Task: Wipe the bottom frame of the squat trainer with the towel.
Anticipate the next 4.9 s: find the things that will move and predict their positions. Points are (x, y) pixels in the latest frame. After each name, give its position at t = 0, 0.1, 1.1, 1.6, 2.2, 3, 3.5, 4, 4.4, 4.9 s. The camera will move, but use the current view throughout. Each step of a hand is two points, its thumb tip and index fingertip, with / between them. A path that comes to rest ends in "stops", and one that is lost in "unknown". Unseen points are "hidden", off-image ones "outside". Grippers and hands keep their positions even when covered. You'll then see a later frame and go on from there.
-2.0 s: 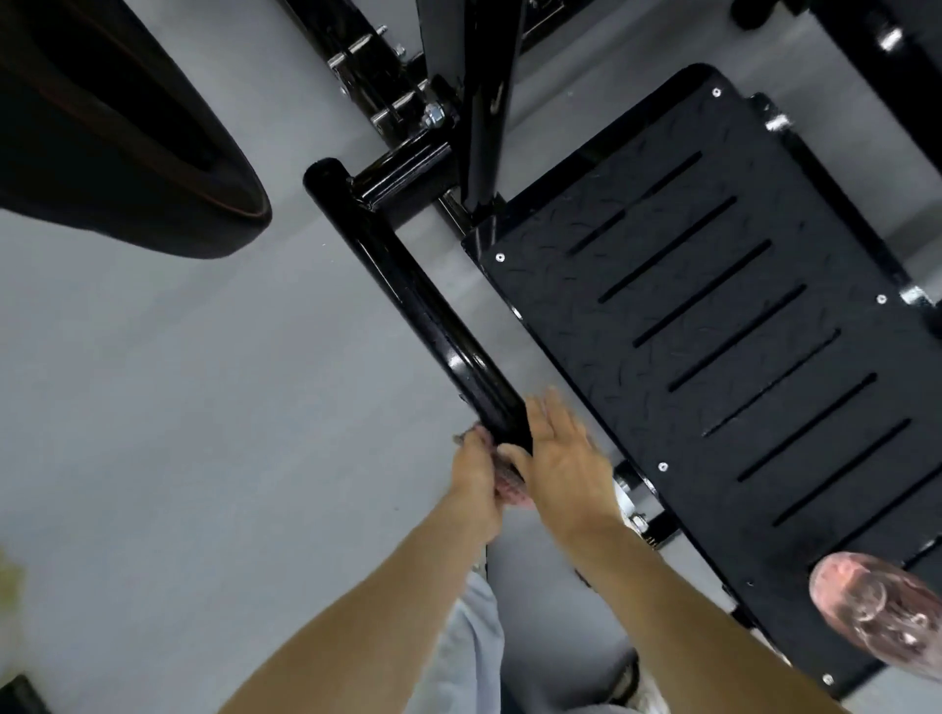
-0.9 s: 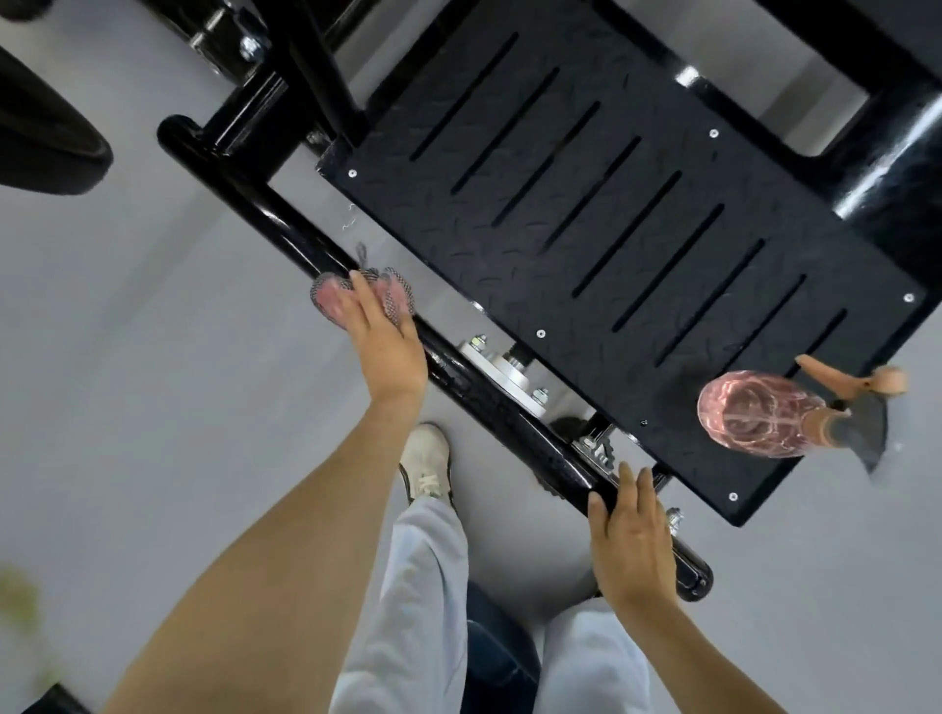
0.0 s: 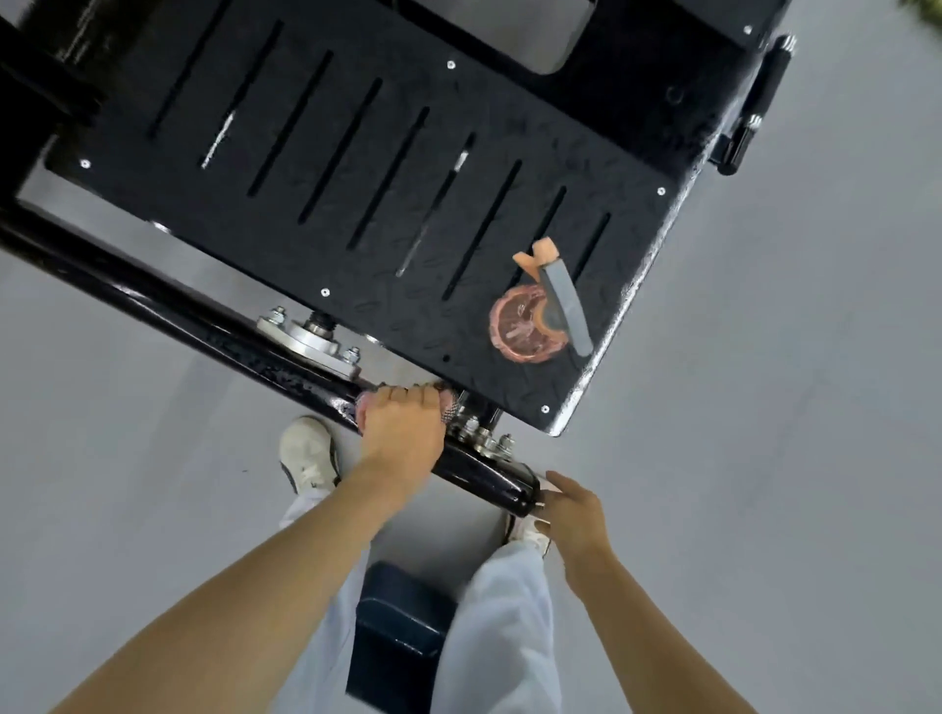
pink towel with checkered trim: (405, 403) (423, 426) (457, 467) (351, 437) (509, 520) (531, 510) (479, 450) (169, 266) (432, 342) (319, 301)
left hand: (426, 414)/(416, 415) (439, 457)/(437, 413) (415, 489)/(476, 456) (343, 421)/(370, 412) (494, 501)/(526, 487) (498, 510)/(521, 487) (448, 459)/(460, 448) (181, 281)/(206, 285) (443, 391)/(436, 351) (352, 345)/(327, 285)
right hand: (549, 514)/(537, 480) (553, 520)/(544, 499) (540, 481)/(525, 493) (533, 469)/(523, 495) (550, 469)/(544, 498) (605, 510)/(596, 492) (597, 511)/(584, 489) (529, 490)/(520, 471) (519, 411)/(538, 381) (530, 397)/(544, 360)

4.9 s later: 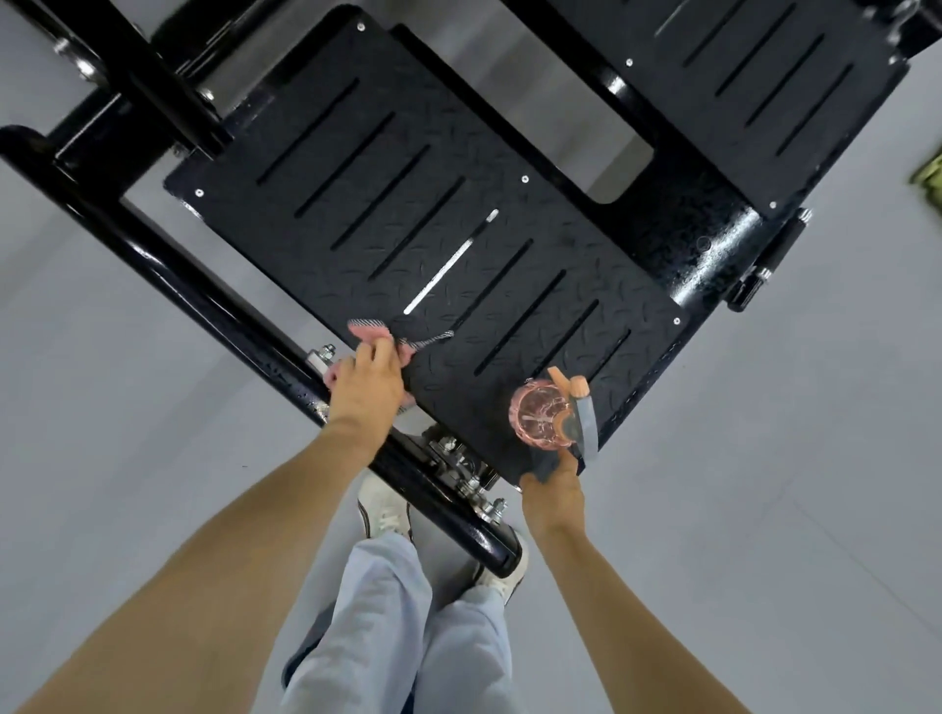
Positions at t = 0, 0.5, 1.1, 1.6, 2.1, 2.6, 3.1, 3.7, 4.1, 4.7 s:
pink towel with checkered trim: (371, 353) (511, 463) (680, 501) (643, 455) (666, 395) (804, 378) (932, 478) (914, 420) (828, 383) (782, 340)
pink spray bottle with grey trigger: (551, 415) (551, 415) (551, 415) (561, 411) (585, 384) (823, 327) outside outside (854, 364) (827, 329)
left hand: (389, 396)/(381, 341) (514, 509)/(529, 460) (604, 455)/(529, 434) (575, 422)/(547, 388) (597, 381)/(577, 369) (845, 311)/(818, 313) outside outside/(935, 310) (846, 335)/(844, 319) (835, 285)/(832, 279)
right hand: (534, 480)/(551, 448) (538, 493)/(545, 492) (674, 492)/(678, 487) (648, 421)/(652, 425) (659, 369)/(638, 368) (790, 326)/(775, 360) (931, 396)/(878, 449) (904, 366)/(872, 402) (806, 358)/(791, 377) (777, 317)/(757, 332)

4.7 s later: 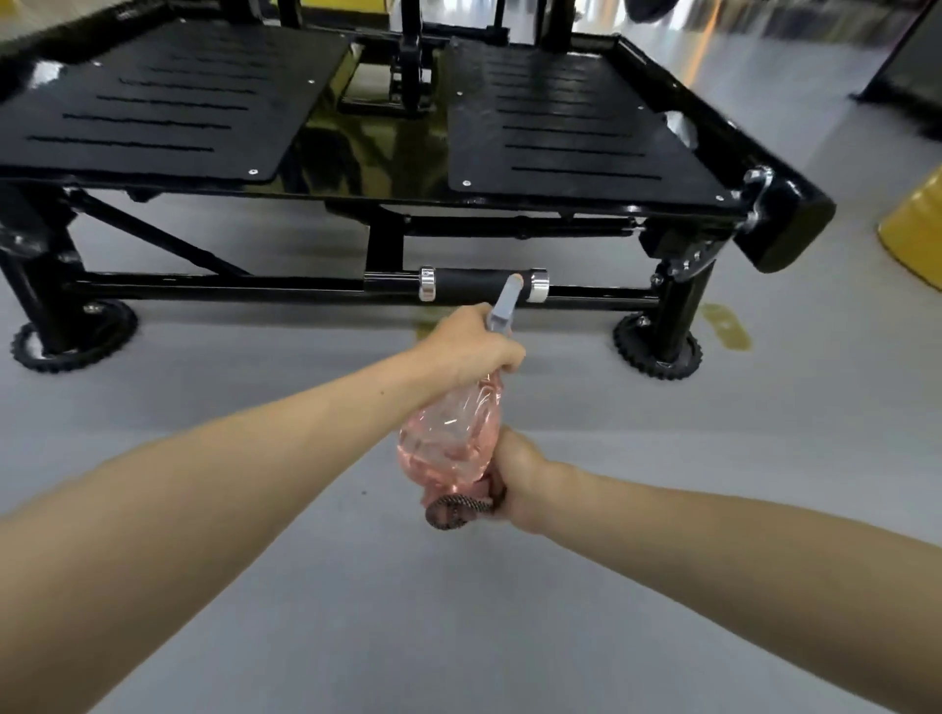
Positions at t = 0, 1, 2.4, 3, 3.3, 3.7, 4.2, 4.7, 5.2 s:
pink towel with checkered trim: (461, 501) (409, 501) (431, 459) (485, 404) (508, 267) (561, 328) (500, 309) (550, 289) (564, 320)
pink spray bottle with grey trigger: (456, 417) (378, 412) (266, 418) stops
left hand: (513, 363)/(509, 344) (420, 354)/(425, 338) (340, 448)/(316, 458) (481, 399)/(467, 366) (488, 278)/(504, 238) (546, 306)/(538, 299) (502, 322)/(508, 307) (512, 303)/(520, 279) (550, 294)/(544, 293)
right hand: (459, 424)/(433, 446) (449, 413)/(393, 463) (433, 439)/(430, 410) (524, 337)/(516, 359) (552, 317)/(544, 313) (608, 307)/(590, 317) (620, 315)/(604, 328) (586, 302)/(569, 324) (590, 304)/(562, 324)

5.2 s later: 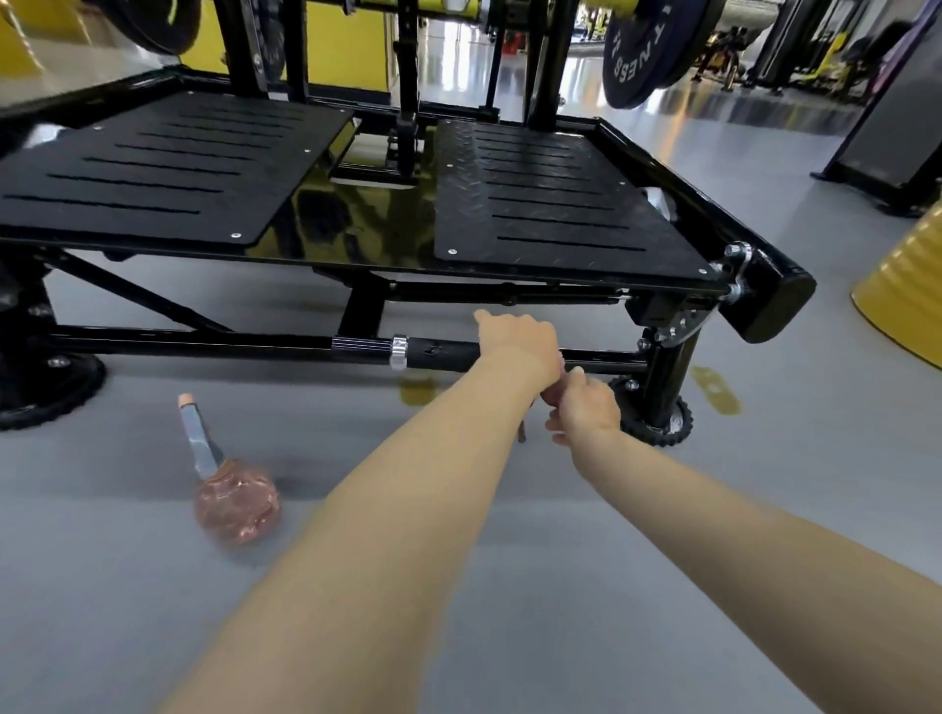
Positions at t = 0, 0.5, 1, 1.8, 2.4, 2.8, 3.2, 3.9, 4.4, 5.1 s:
pink towel with checkered trim: (551, 392) (484, 378) (422, 470) (380, 472) (362, 497) (380, 485) (391, 485) (382, 431) (330, 428) (435, 450)
left hand: (536, 364)/(530, 363) (490, 427)/(489, 400) (451, 432)/(433, 444) (405, 429)/(413, 417) (369, 420)/(383, 404) (341, 417)/(382, 397) (368, 462)/(391, 419) (386, 311)/(408, 323) (256, 304)/(268, 314) (378, 426)/(371, 410)
right hand: (577, 373)/(549, 392) (600, 376)/(587, 396) (490, 477)/(449, 453) (405, 450)/(414, 451) (380, 462)/(389, 454) (390, 432)/(392, 411) (381, 432)/(389, 404) (390, 523)/(385, 483) (424, 438)/(414, 434) (438, 440)/(422, 428)

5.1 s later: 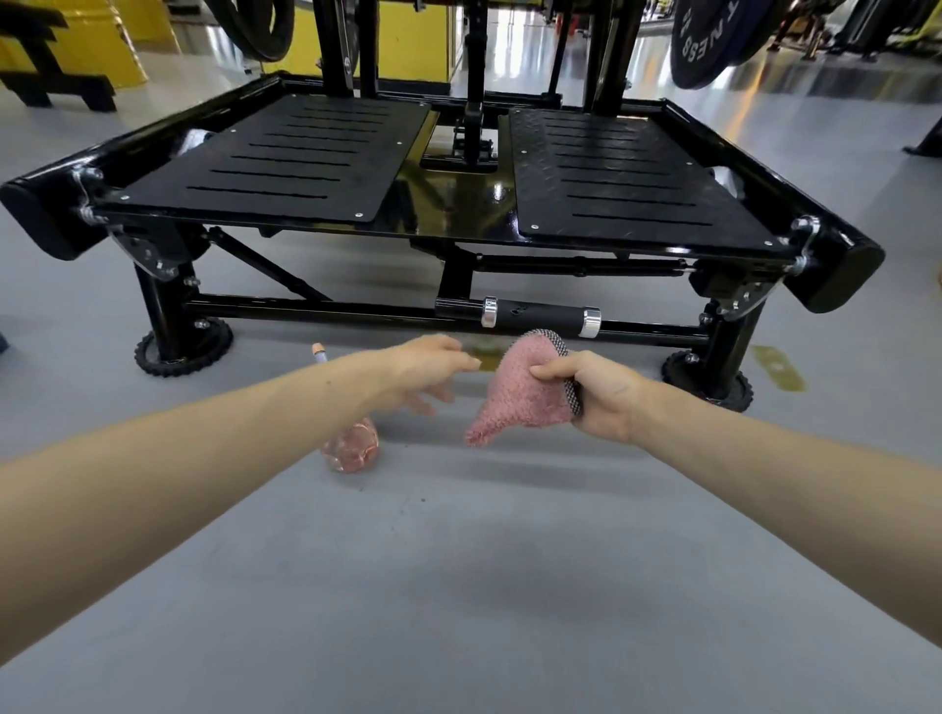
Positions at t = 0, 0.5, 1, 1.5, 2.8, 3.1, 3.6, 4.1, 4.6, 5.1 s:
pink towel with checkered trim: (524, 387) (505, 398) (516, 399) (516, 344) (484, 278) (513, 320) (603, 318) (535, 319) (528, 302) (567, 311)
left hand: (480, 365)/(469, 356) (457, 388)/(457, 339) (478, 391)/(483, 392) (512, 315)/(487, 295) (467, 289)/(482, 269) (521, 303)/(536, 293) (584, 282)/(594, 271) (557, 293)/(544, 300) (505, 314)/(511, 295) (544, 335)/(560, 315)
right hand: (528, 378)/(513, 371) (536, 388)/(547, 339) (525, 411)/(546, 396) (560, 334)/(551, 361) (585, 335)/(589, 314) stops

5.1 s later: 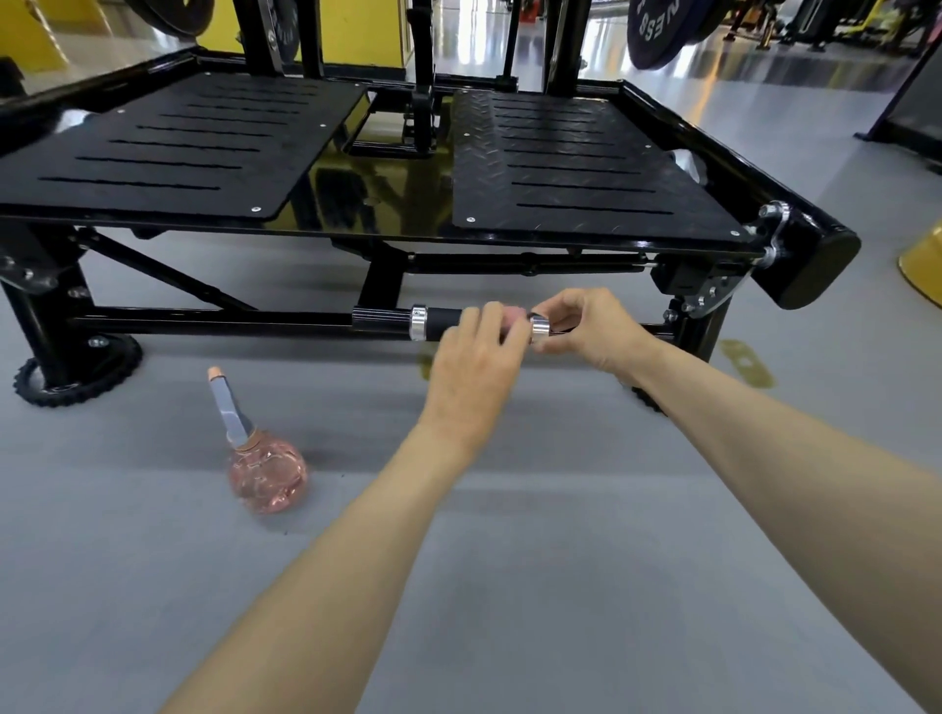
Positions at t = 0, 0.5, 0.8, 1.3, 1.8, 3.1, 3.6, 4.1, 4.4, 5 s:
pink towel with checkered trim: (509, 319) (454, 365) (494, 364) (557, 392) (418, 372) (428, 394) (417, 343) (377, 298) (336, 328) (395, 302)
left hand: (482, 349)/(502, 324) (427, 351)/(438, 344) (471, 359)/(515, 364) (531, 362)/(542, 358) (402, 354)/(404, 335) (441, 369)/(458, 357) (418, 309)/(421, 304) (360, 294)/(386, 277) (325, 328)/(343, 317) (374, 296)/(392, 280)
right hand: (530, 353)/(531, 323) (532, 353)/(532, 321) (532, 351)/(533, 319) (528, 350)/(531, 316) (532, 349)/(531, 323) (476, 299)/(491, 276) (452, 336)/(441, 319) (450, 339)/(439, 320) (452, 336)/(444, 325) (465, 349)/(452, 315)

